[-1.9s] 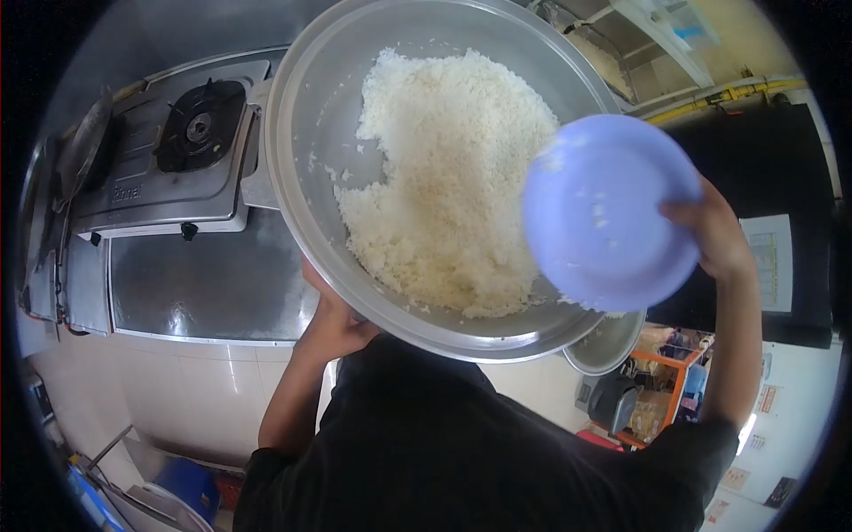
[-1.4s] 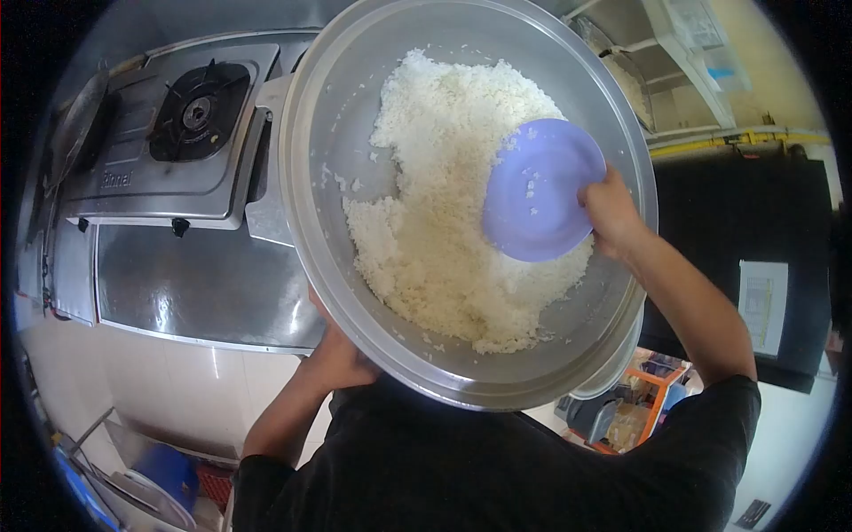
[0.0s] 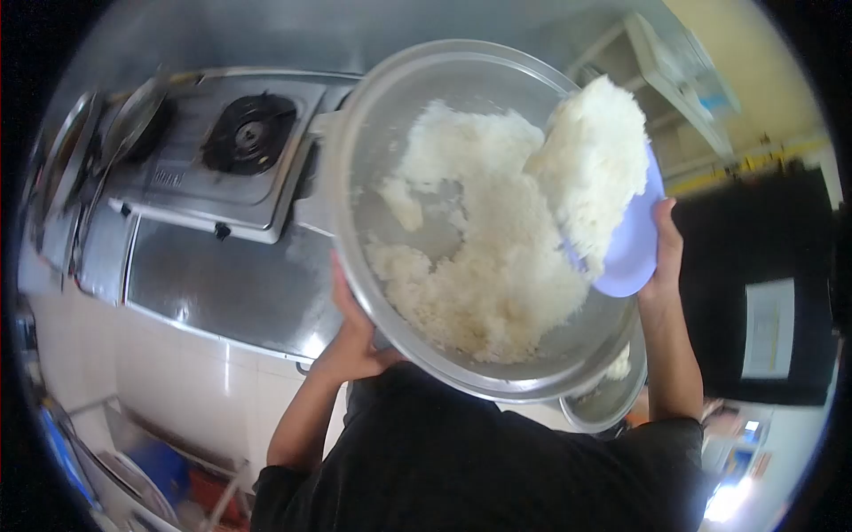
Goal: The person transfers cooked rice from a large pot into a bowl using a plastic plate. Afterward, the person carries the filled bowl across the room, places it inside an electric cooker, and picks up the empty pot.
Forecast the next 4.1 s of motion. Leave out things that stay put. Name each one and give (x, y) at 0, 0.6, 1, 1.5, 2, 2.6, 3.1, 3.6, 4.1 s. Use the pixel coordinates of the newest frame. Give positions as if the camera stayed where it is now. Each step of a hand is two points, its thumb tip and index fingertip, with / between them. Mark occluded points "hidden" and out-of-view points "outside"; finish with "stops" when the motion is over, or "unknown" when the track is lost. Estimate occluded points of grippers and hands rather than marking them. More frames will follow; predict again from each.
purple plastic plate: (620, 226) (671, 393) (711, 343) (538, 255) (476, 251) (455, 204) (578, 184) (683, 383) (648, 338)
left hand: (390, 358)/(384, 300) (368, 334)/(364, 313) (384, 350)/(385, 323) (385, 364)/(396, 330) (388, 362)/(399, 325) (394, 367)/(401, 331) (389, 353)/(382, 300) (360, 346)/(357, 322) (327, 330)/(320, 306)
right hand: (668, 196)/(628, 183) (674, 397)/(694, 374) (739, 369)/(744, 370) (566, 248)/(550, 219) (498, 189)/(486, 220) (483, 156)/(456, 182) (648, 184)/(599, 180) (714, 385)/(697, 373) (671, 360)/(664, 331)

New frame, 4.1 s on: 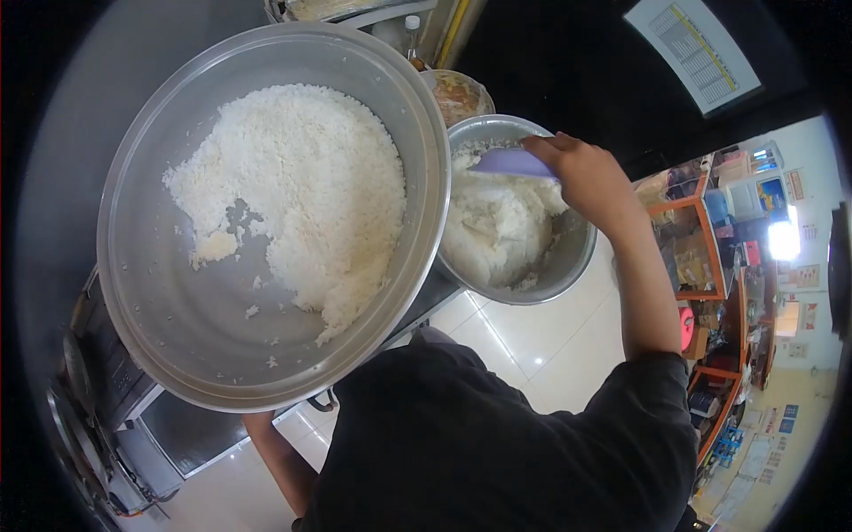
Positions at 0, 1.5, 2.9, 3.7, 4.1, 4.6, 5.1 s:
purple plastic plate: (514, 164) (348, 18) (241, 143) (183, 188) (236, 270) (251, 274) (219, 216)
left hand: (268, 384)/(254, 370) (286, 372)/(252, 346) (292, 398)/(275, 358) (289, 404)/(263, 356) (288, 400)/(265, 359) (287, 390)/(272, 365) (261, 385)/(205, 352)
right hand: (570, 165)/(529, 140) outside (204, 95)/(237, 98) (158, 173)/(166, 163) (189, 247)/(220, 236) (204, 240)/(240, 249) (186, 176)/(213, 207)

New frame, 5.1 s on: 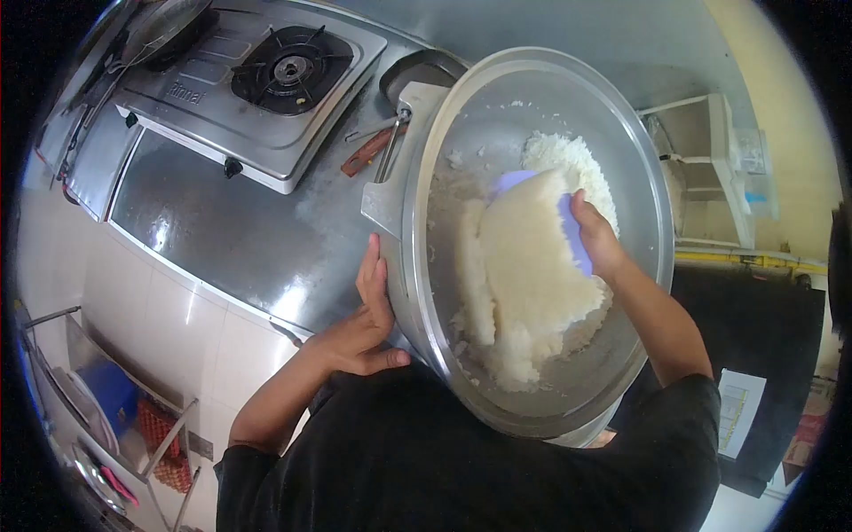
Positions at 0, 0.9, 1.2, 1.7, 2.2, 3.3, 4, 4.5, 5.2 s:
purple plastic plate: (543, 226) (627, 437) (599, 432) (597, 414) (673, 349) (564, 287) (534, 202) (497, 257) (658, 282)
left hand: (408, 355)/(389, 267) (320, 318)/(323, 300) (324, 307)/(327, 292) (335, 304)/(338, 293) (376, 341)/(382, 325) (384, 370)/(398, 291) (363, 363)/(385, 345) (378, 357)/(397, 347) (385, 355)/(395, 319)
right hand: (582, 186)/(537, 206) (661, 425)/(644, 424) (628, 416)/(625, 417) (612, 420)/(617, 400) (715, 356)/(728, 320) (601, 234)/(589, 260) (550, 162)/(544, 159) (514, 195)/(504, 216) (717, 253)/(679, 236)

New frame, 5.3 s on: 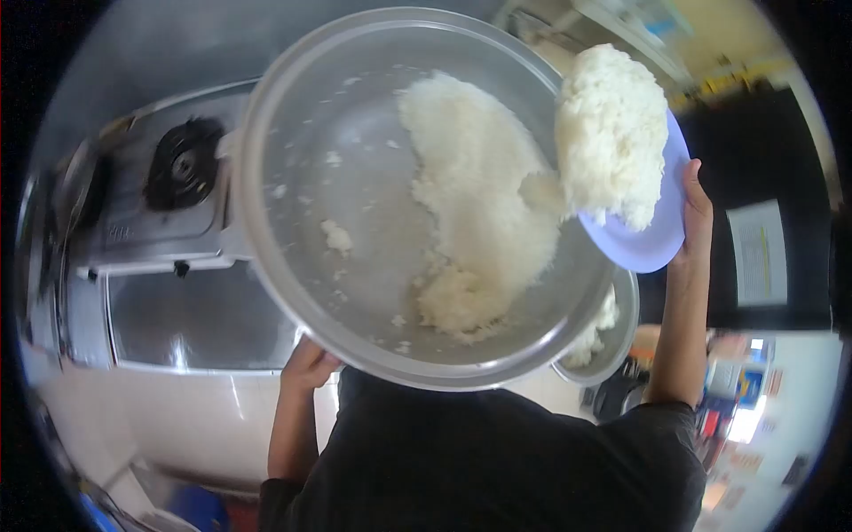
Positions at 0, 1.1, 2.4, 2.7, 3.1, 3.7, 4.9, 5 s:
purple plastic plate: (642, 199) (649, 275) (516, 213) (495, 215) (489, 226) (479, 169) (476, 143) (474, 144)
left hand: (337, 353)/(342, 337) (299, 326)/(305, 314) (337, 353)/(337, 322) (154, 408)/(93, 301) (187, 492)/(134, 417) (177, 467)/(133, 358) (158, 459)/(116, 337) (154, 463)/(113, 347)
right hand: (691, 161)/(653, 153) (665, 286)/(659, 270) (526, 196)/(512, 183) (505, 200)/(510, 194) (500, 170)/(512, 193) (503, 176)/(484, 144) (499, 158)/(480, 128) (494, 153)/(473, 134)

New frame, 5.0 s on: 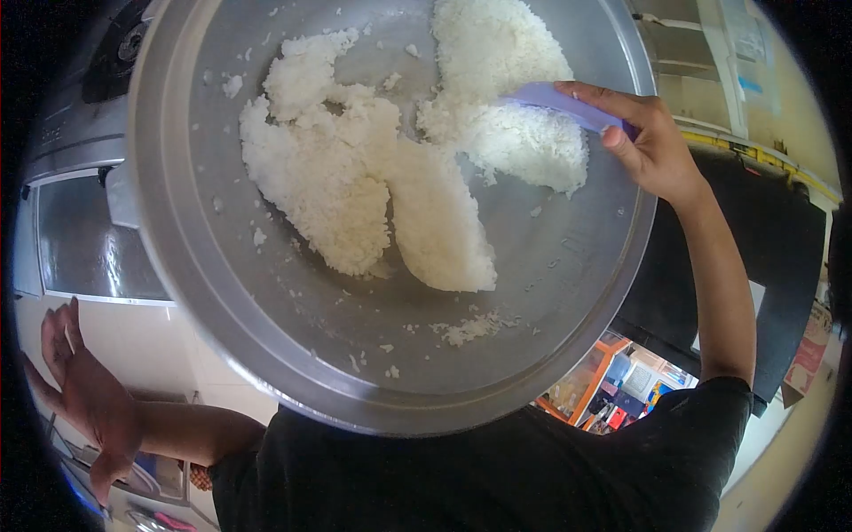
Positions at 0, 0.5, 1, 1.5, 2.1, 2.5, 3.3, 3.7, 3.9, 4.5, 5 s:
purple plastic plate: (566, 106) (533, 177) (558, 50) (532, 55) (633, 43) (583, 125) (409, 97) (412, 81) (516, 113) (455, 190) (476, 219)
right hand: (596, 136)/(565, 91) (556, 135)/(563, 134) (576, 80)/(564, 24) (514, 22)/(529, 17) (690, 30)/outside (657, 104)/(651, 63) (441, 23)/(416, 35) (417, 8)/(398, 7) (549, 46)/outside (465, 130)/(451, 135) (507, 176)/(484, 178)

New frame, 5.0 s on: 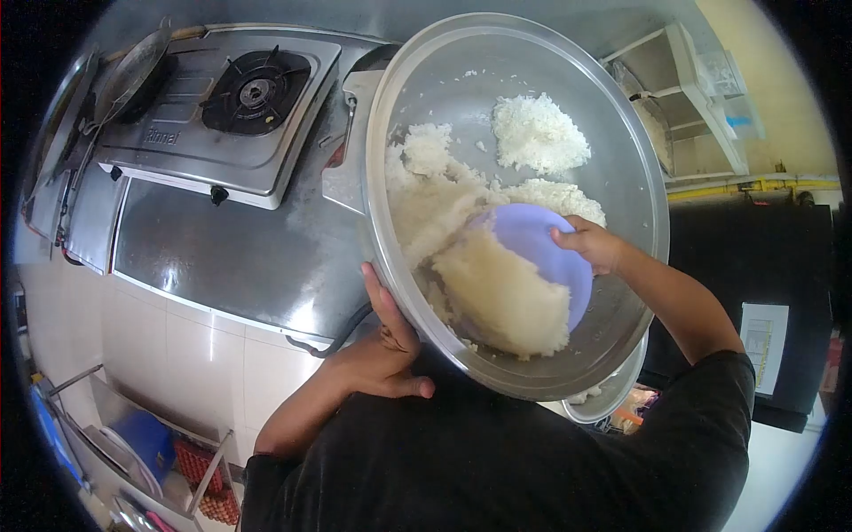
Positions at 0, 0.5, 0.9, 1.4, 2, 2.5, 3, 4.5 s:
purple plastic plate: (530, 263) (670, 270) (685, 386) (661, 374) (611, 400) (631, 377) (726, 356) (502, 217)
left hand: (421, 397)/(430, 331) (417, 385)/(417, 341) (342, 356)/(339, 332) (348, 341)/(346, 314) (341, 349)/(338, 319) (353, 343)/(354, 310) (401, 390)/(410, 324) (424, 396)/(394, 292)
right hand: (548, 229)/(535, 236) (723, 266)/(694, 253) (710, 397)/(697, 389) (667, 401)/(678, 379) (632, 403)/(627, 390) (648, 388)/(647, 371) (750, 388)/(747, 380) (520, 153)/(489, 176)

